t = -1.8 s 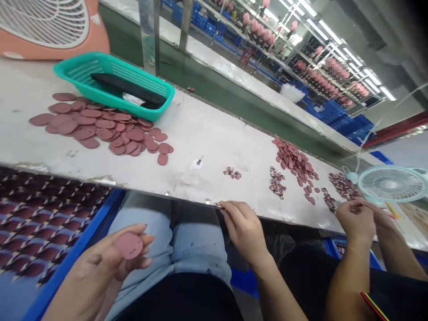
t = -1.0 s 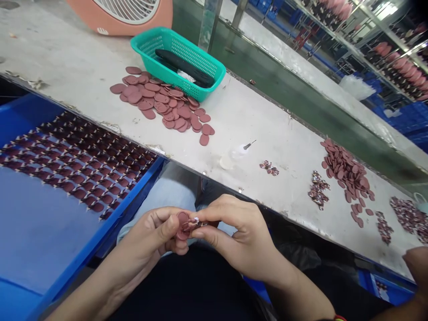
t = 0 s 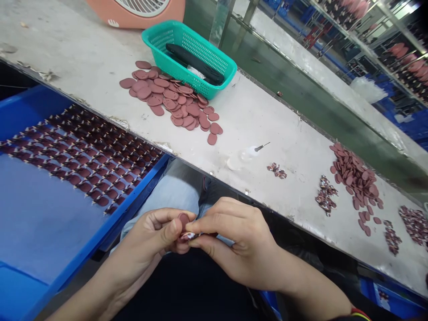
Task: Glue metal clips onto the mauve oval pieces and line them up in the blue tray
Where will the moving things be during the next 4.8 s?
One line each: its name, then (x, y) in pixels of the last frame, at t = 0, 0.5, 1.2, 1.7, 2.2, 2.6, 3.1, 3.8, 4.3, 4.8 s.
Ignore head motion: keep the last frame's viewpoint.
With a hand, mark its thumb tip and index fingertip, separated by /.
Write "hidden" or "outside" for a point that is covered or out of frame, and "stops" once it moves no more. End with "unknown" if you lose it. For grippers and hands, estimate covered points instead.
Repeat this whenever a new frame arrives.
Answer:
mauve oval piece: (183, 224) (180, 220) (170, 207) (109, 175) outside outside outside outside stops
small metal clip: (189, 235) (186, 229) (177, 215) (91, 187) outside outside outside outside hidden hidden
clear glue bottle with needle tip: (243, 157) (243, 157) (243, 157) (243, 157) (243, 157) (243, 157) (243, 157) (225, 183) (209, 195) (227, 215)
mauve oval piece: (157, 111) (157, 111) (157, 111) (157, 111) (157, 111) (157, 111) (157, 111) (159, 166) (174, 204) (180, 215)
left hand: (186, 220)/(192, 233) (182, 212)/(192, 220) (156, 204)/(183, 202) (112, 187)/(113, 195) outside outside (27, 98)/(15, 84) (148, 165)/(153, 155) (181, 209)/(178, 196) (179, 215)/(187, 197)
right hand: (191, 239)/(188, 236) (186, 232)/(182, 229) (179, 221)/(173, 211) (118, 204)/(110, 192) (172, 195)/(163, 196) (181, 188)/(176, 191) (236, 168)/(273, 148) (204, 187)/(214, 175) (205, 200)/(210, 182) unknown

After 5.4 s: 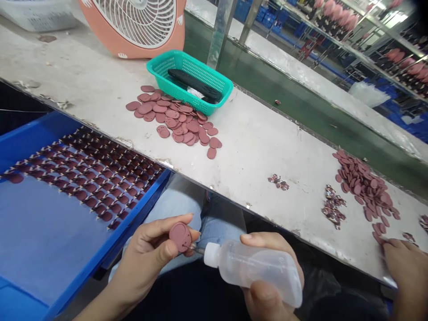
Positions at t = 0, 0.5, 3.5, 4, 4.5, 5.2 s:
clear glue bottle with needle tip: (255, 267) (254, 264) (257, 144) stops
mauve oval piece: (180, 237) (178, 236) hidden (194, 240) stops
small metal clip: hidden hidden (307, 145) (210, 238) (207, 241) (201, 252)
right hand: (242, 268)/(236, 232) (256, 283)/(238, 235) (311, 150)/(301, 147) (211, 249)/(207, 238) (210, 251)/(204, 241) (207, 255)/(199, 248)

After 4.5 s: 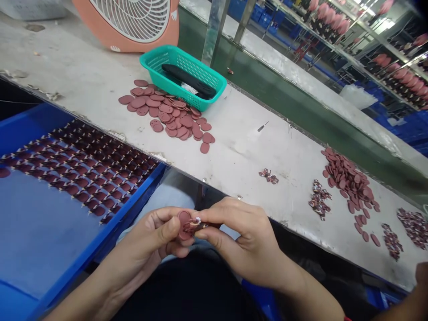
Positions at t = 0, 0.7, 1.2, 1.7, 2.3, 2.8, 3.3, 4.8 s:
mauve oval piece: (185, 226) (179, 221) (159, 221) (159, 221) (158, 219) (144, 216) (131, 188) hidden
small metal clip: hidden hidden (159, 228) (155, 227) (146, 224) (139, 219) (111, 200) hidden
left hand: (184, 217)/(194, 220) (185, 223)/(191, 223) (183, 225)/(189, 225) (180, 223)/(187, 225) (175, 217)/(183, 219) (166, 212)/(180, 218) (152, 212)/(144, 211) (59, 152)/(26, 135)
right hand: (198, 233)/(191, 223) (195, 237)/(187, 231) (193, 238)/(185, 231) (189, 237)/(181, 231) (184, 234)/(175, 226) (173, 231)/(168, 213) (159, 212)/(155, 200) (238, 163)/(275, 146)

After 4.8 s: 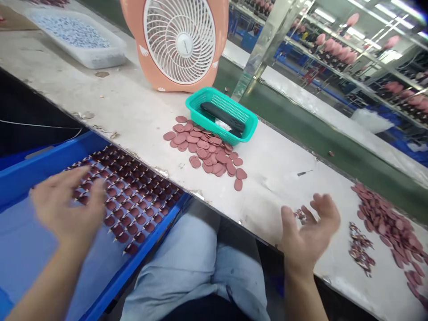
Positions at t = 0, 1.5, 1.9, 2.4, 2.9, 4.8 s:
clear glue bottle with needle tip: (282, 180) (267, 254) (251, 255) (254, 260) (264, 261) outside
mauve oval piece: (238, 185) (229, 277) (216, 279) (209, 269) (236, 281) (230, 289)
left hand: (109, 183)/(88, 169) (231, 268)/(235, 229) (226, 254)/(224, 228) (223, 273)/(220, 256) (232, 292)/(257, 267) (243, 320)/(232, 276)
right hand: (282, 209)/(324, 196) (243, 276)/(246, 245) (231, 287)/(232, 251) (257, 260)/(248, 235) (239, 277)/(248, 246) outside/(284, 291)

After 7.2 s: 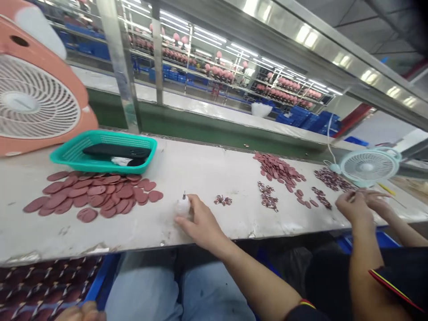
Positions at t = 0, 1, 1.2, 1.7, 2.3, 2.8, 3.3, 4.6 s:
small metal clip: hidden (232, 215) (198, 260) (165, 306) (165, 319) outside outside outside
right hand: (178, 222)/(180, 203) (232, 219)/(228, 215) (198, 269)/(191, 259) outside/(148, 316) outside outside outside outside

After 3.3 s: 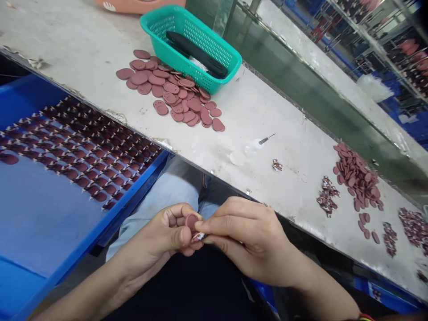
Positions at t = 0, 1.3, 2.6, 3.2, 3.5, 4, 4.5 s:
clear glue bottle with needle tip: (246, 152) (246, 152) (246, 152) (246, 152) (246, 152) (243, 153) (231, 175)
mauve oval piece: (193, 224) (188, 221) (74, 180) (22, 171) (19, 169) (9, 161) (9, 161)
small metal clip: (198, 236) (193, 228) (61, 178) (2, 172) (0, 169) outside outside
mauve oval piece: (160, 108) (160, 108) (160, 108) (160, 108) (160, 108) (156, 108) (192, 194)
left hand: (194, 231)/(191, 233) (178, 231)/(188, 228) (47, 172)/(43, 179) (9, 158)/(5, 166) unknown
right hand: (207, 238)/(195, 234) (195, 258)/(185, 213) (125, 242)/(121, 234) (169, 211)/(160, 208) (192, 205)/(181, 198) (233, 158)/(244, 150) (215, 184)/(215, 177)

